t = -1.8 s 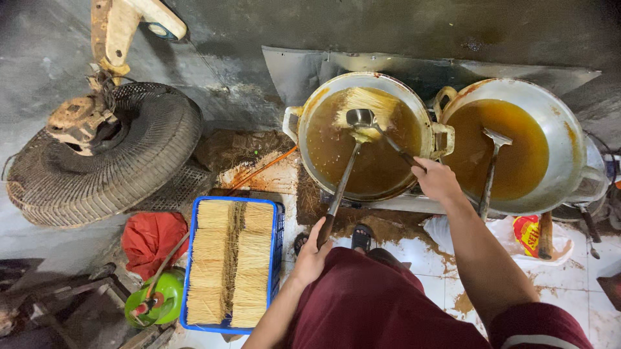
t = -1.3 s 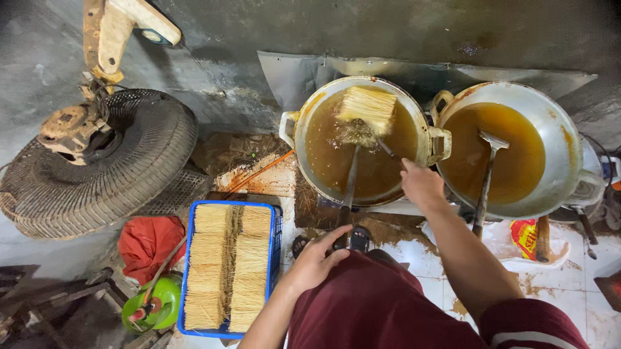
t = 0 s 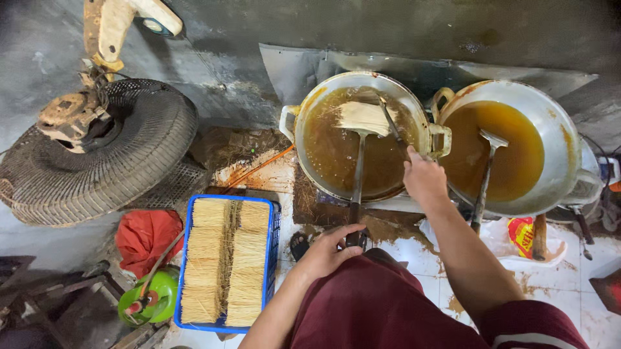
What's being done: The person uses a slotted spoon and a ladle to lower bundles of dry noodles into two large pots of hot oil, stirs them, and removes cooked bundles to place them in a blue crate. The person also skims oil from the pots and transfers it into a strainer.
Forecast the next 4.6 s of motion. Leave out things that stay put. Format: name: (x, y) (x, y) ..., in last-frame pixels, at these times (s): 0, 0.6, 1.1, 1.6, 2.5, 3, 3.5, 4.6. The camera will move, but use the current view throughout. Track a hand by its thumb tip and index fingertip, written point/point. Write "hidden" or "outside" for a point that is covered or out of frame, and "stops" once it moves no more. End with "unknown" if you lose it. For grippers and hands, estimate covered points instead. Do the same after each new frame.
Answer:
metal ladle with wooden handle: (393, 126) (391, 147) (407, 113) (406, 108) (392, 154) (397, 112) (405, 108) (390, 118)
right hand: (406, 163)/(410, 147) (413, 178)/(413, 165) (424, 143)/(424, 133) (427, 132)/(429, 123) (408, 180)/(410, 172) (409, 124)/(410, 120) (434, 137)/(433, 127) (400, 132)/(403, 126)

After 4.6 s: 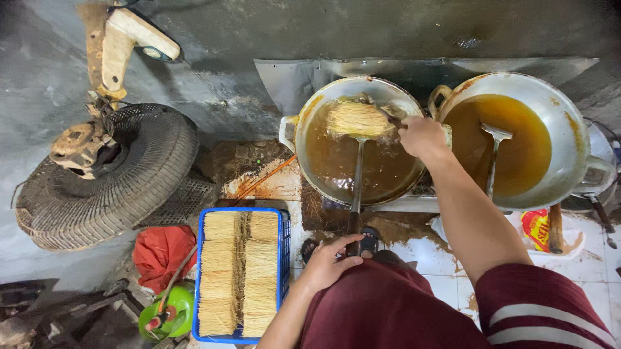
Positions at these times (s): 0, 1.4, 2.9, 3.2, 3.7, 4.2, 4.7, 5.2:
metal ladle with wooden handle: (390, 116) (394, 108) (395, 97) (399, 117) (394, 132) (397, 121) (393, 124) (394, 111)
right hand: (401, 130)/(404, 123) (407, 120)/(409, 112) (420, 116)/(418, 112) (415, 124)/(414, 120) (417, 144)/(416, 137) (411, 130)/(411, 125) (418, 133)/(417, 128) (422, 132)/(421, 126)

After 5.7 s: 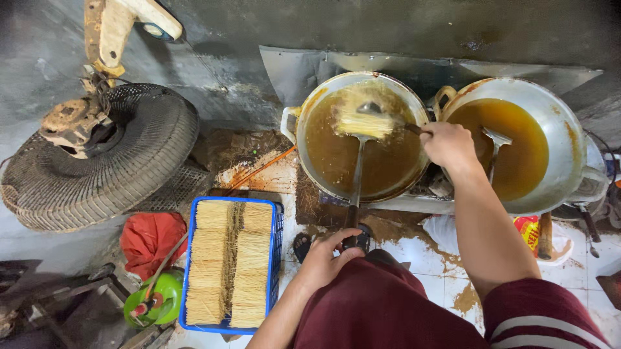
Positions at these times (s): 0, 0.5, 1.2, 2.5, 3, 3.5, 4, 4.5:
long metal spatula with dark handle: (356, 184) (357, 183) (353, 184) (343, 181) (334, 182) (334, 181) (338, 181) (345, 180)
metal ladle with wooden handle: (399, 122) (402, 112) (396, 106) (427, 117) (418, 136) (363, 113) (378, 99) (393, 131)
bundle of pale yellow noodles: (364, 120) (368, 116) (368, 114) (361, 108) (353, 113) (352, 110) (355, 113) (363, 114)
left hand: (360, 252)/(359, 232) (359, 250)/(358, 230) (350, 255)/(349, 236) (337, 247)/(339, 231) (327, 243)/(328, 226) (324, 248)/(326, 231) (333, 248)/(334, 231) (338, 251)/(339, 233)
right hand: (425, 135)/(423, 130) (423, 130)/(423, 124) (422, 118)/(420, 114) (474, 133)/(472, 119) (466, 148)/(462, 137) (394, 124)/(393, 112) (412, 116)/(411, 106) (418, 146)/(416, 142)

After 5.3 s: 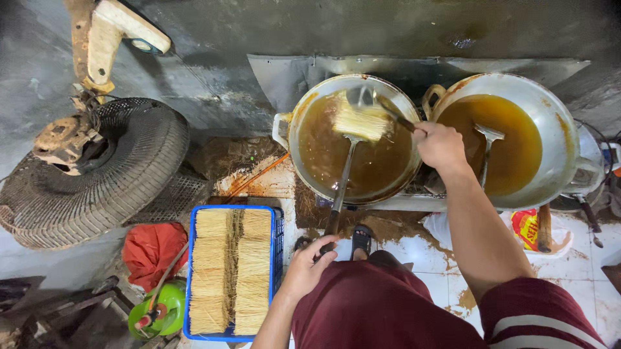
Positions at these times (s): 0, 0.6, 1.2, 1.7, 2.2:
metal ladle with wooden handle: (392, 113) (396, 108) (434, 117) (425, 128) (414, 148)
right hand: (417, 134)/(414, 129) (420, 118)/(417, 114) (468, 135)/(468, 122) (463, 145)/(460, 132) (442, 172)/(443, 159)

